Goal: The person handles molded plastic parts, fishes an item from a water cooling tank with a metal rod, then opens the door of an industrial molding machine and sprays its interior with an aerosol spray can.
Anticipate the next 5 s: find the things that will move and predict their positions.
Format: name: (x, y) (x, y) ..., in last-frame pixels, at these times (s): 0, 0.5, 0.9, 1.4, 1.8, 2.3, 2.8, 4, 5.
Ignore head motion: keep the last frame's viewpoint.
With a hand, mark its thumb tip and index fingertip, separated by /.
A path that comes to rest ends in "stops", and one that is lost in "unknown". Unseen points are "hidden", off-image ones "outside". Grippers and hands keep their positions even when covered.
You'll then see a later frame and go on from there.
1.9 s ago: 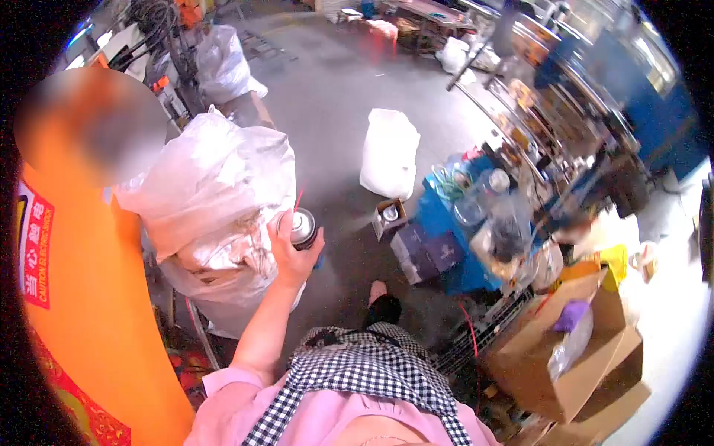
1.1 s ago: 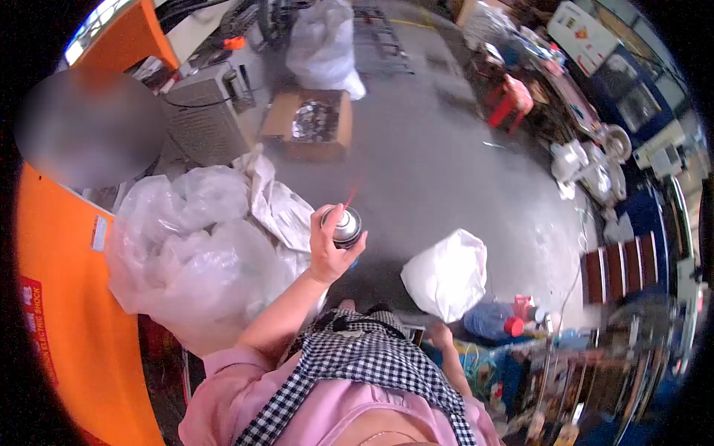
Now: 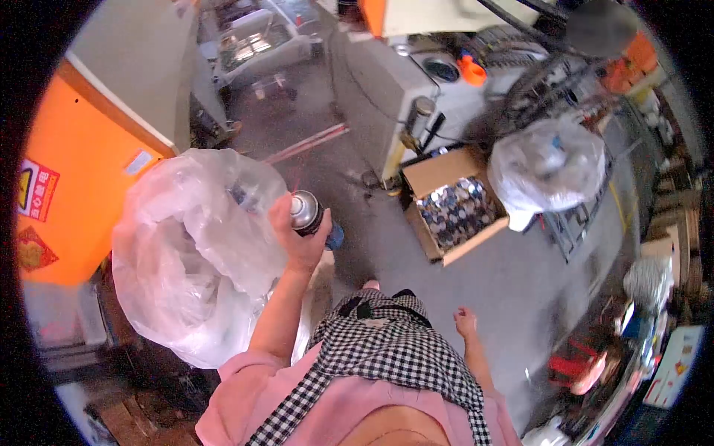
blue aerosol spray can with red straw: (311, 219) (286, 121) (259, 80) (234, 29) (232, 17) outside outside outside outside
left hand: (323, 213)/(286, 197) (295, 120)/(268, 104) (266, 80)/(243, 70) (245, 32)/(232, 19) (240, 19)/(227, 11) outside outside outside outside
right hand: (457, 312)/(462, 307) (446, 198)/(446, 194) (362, 111)/(359, 107) (298, 60)/(298, 58) (286, 35)/(286, 33) (293, 15)/(295, 11) (299, 0)/outside outside outside

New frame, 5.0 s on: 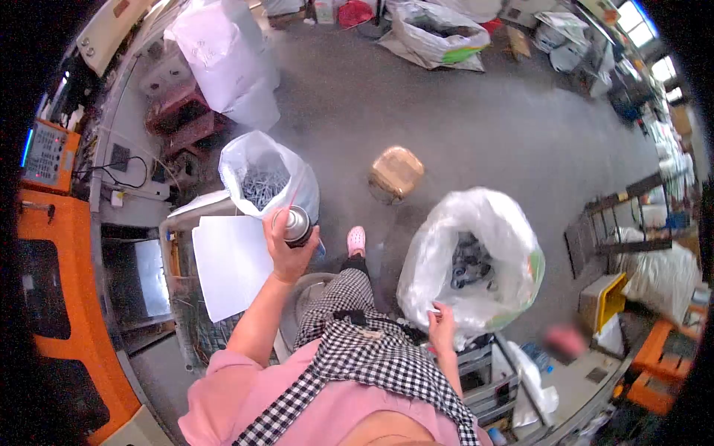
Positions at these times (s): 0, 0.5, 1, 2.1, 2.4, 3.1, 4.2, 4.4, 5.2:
blue aerosol spray can with red straw: (298, 229) (274, 65) (214, 20) (114, 64) (97, 92) (68, 124) (50, 148) (46, 150) hidden
left hand: (313, 230)/(285, 211) (299, 72)/(274, 40) (229, 21)/(203, 11) (117, 70)/(94, 71) (100, 97)/(78, 103) (71, 129)/(55, 136) unknown
right hand: (430, 316)/(434, 307) (429, 218)/(431, 208) (406, 88)/(406, 83) (184, 55)/(177, 57) (116, 80)/(105, 82) unknown

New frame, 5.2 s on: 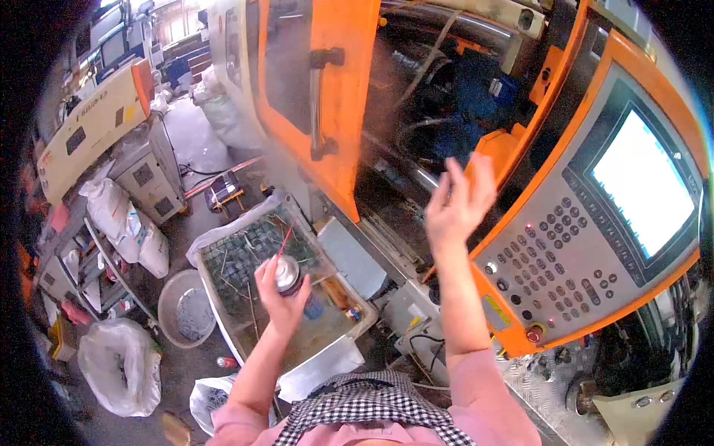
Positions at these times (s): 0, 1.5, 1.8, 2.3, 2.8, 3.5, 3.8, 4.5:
blue aerosol spray can with red straw: (293, 283) (387, 129) (388, 122) (383, 115) (379, 124) (385, 166) (388, 139) (386, 141)
left hand: (306, 278)/(277, 259) (404, 103)/(391, 74) (408, 94)/(392, 65) (401, 88)/(385, 60) (394, 94)/(379, 67) (398, 152)/(389, 124) (398, 118)/(382, 95) (394, 116)/(377, 95)
right hand: (437, 178)/(446, 160) (462, 173)/(461, 161) stops

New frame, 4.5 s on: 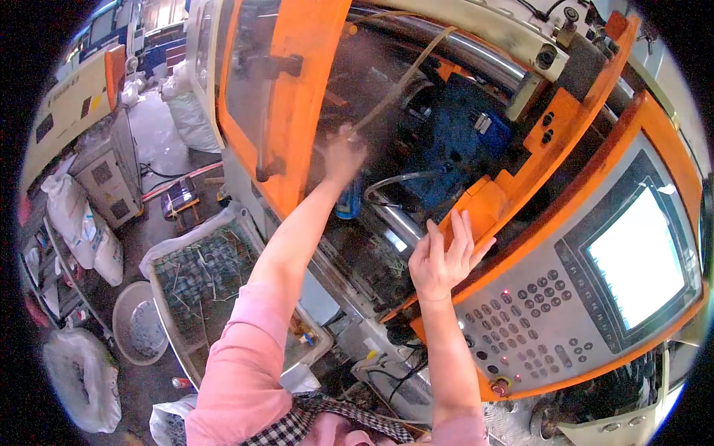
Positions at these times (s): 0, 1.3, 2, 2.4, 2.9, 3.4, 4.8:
blue aerosol spray can with red straw: (350, 178) (352, 186) (366, 165) (384, 154) (384, 166) (371, 177) (350, 164)
left hand: (363, 150)/(347, 124) (363, 160)/(343, 136) (387, 151)/(385, 116) (407, 141)/(405, 108) (410, 151)/(408, 118) (383, 150)/(366, 125) (366, 140)/(349, 112)

